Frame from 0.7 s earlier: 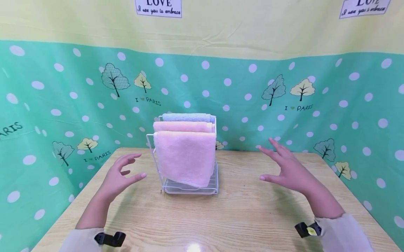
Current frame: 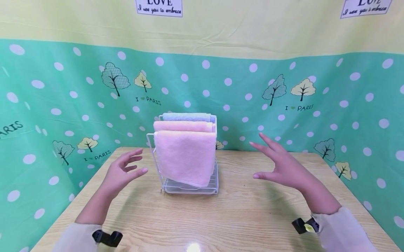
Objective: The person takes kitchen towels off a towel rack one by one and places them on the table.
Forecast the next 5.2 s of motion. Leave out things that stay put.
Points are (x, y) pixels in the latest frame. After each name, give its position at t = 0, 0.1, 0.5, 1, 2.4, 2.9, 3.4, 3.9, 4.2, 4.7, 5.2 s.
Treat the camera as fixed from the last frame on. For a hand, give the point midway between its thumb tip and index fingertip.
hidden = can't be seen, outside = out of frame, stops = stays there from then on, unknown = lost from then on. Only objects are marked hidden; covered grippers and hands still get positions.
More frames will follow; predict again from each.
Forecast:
left hand: (140, 160) (141, 159) (144, 156) (146, 152) (151, 145) (150, 142) stops
right hand: (251, 162) (249, 162) (244, 160) (239, 158) (222, 144) (217, 142) (213, 138) (207, 133) (204, 134) (199, 134) (192, 133)

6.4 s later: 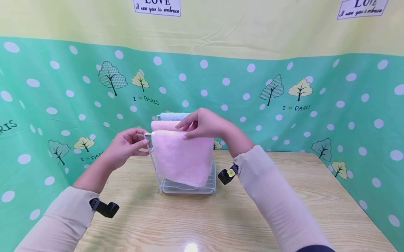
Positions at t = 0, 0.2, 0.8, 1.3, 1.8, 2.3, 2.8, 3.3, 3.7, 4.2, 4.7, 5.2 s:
pink towel: (183, 157) (183, 157) (183, 157) (182, 157) (182, 152) (183, 145) (185, 141) (191, 137) (196, 133) (203, 127) (209, 121) (221, 118)
right hand: (178, 134) (176, 136) (175, 138) (175, 137) (178, 130) (181, 121) (188, 117) (197, 110) (204, 104) (214, 98) (226, 94) (240, 93)

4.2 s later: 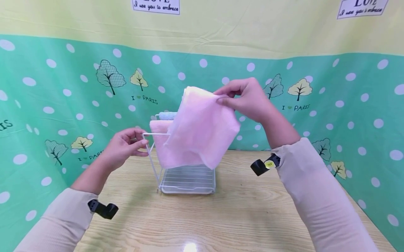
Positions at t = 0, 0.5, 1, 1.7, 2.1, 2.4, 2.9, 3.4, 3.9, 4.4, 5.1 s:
pink towel: (203, 127) (209, 121) (221, 118) (243, 112) (258, 118) (259, 124) (258, 138) (252, 149) (253, 154) (243, 151) (235, 154)
right hand: (214, 97) (226, 93) (240, 92) (269, 83) (274, 89) (276, 96) (269, 113) (260, 127) (258, 131) (251, 130) (247, 137)

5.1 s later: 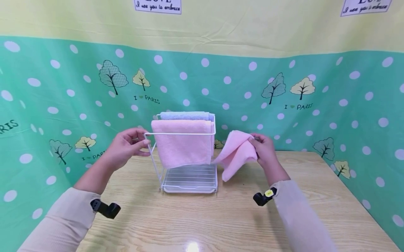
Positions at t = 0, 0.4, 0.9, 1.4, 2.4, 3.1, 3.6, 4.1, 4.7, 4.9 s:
pink towel: (237, 153) (247, 158) (255, 167) (257, 172) (242, 168) (238, 167) stops
right hand: (249, 136) (264, 145) (272, 154) (274, 164) (259, 163) (251, 167) (252, 166) (253, 162) (249, 158) (247, 156)

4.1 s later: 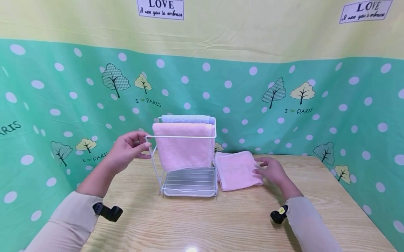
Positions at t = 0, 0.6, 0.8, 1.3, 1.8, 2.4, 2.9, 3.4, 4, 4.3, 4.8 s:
right hand: (253, 166) (249, 161) (247, 160) (241, 151) (236, 141) (228, 131) (221, 126) (213, 124) (204, 120) (199, 120) (192, 120)

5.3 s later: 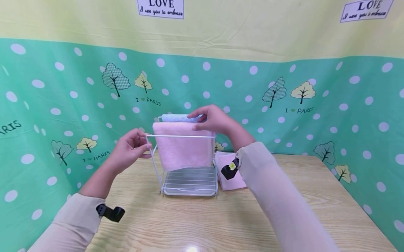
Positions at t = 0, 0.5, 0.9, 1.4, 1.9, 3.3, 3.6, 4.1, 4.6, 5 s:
pink towel: (184, 146) (184, 146) (184, 146) (184, 146) (183, 144) (190, 122) (193, 118) (201, 108) (207, 104) (210, 103)
right hand: (187, 124) (182, 126) (178, 125) (175, 127) (175, 124) (197, 101) (203, 97) (216, 89) (225, 86) (229, 85)

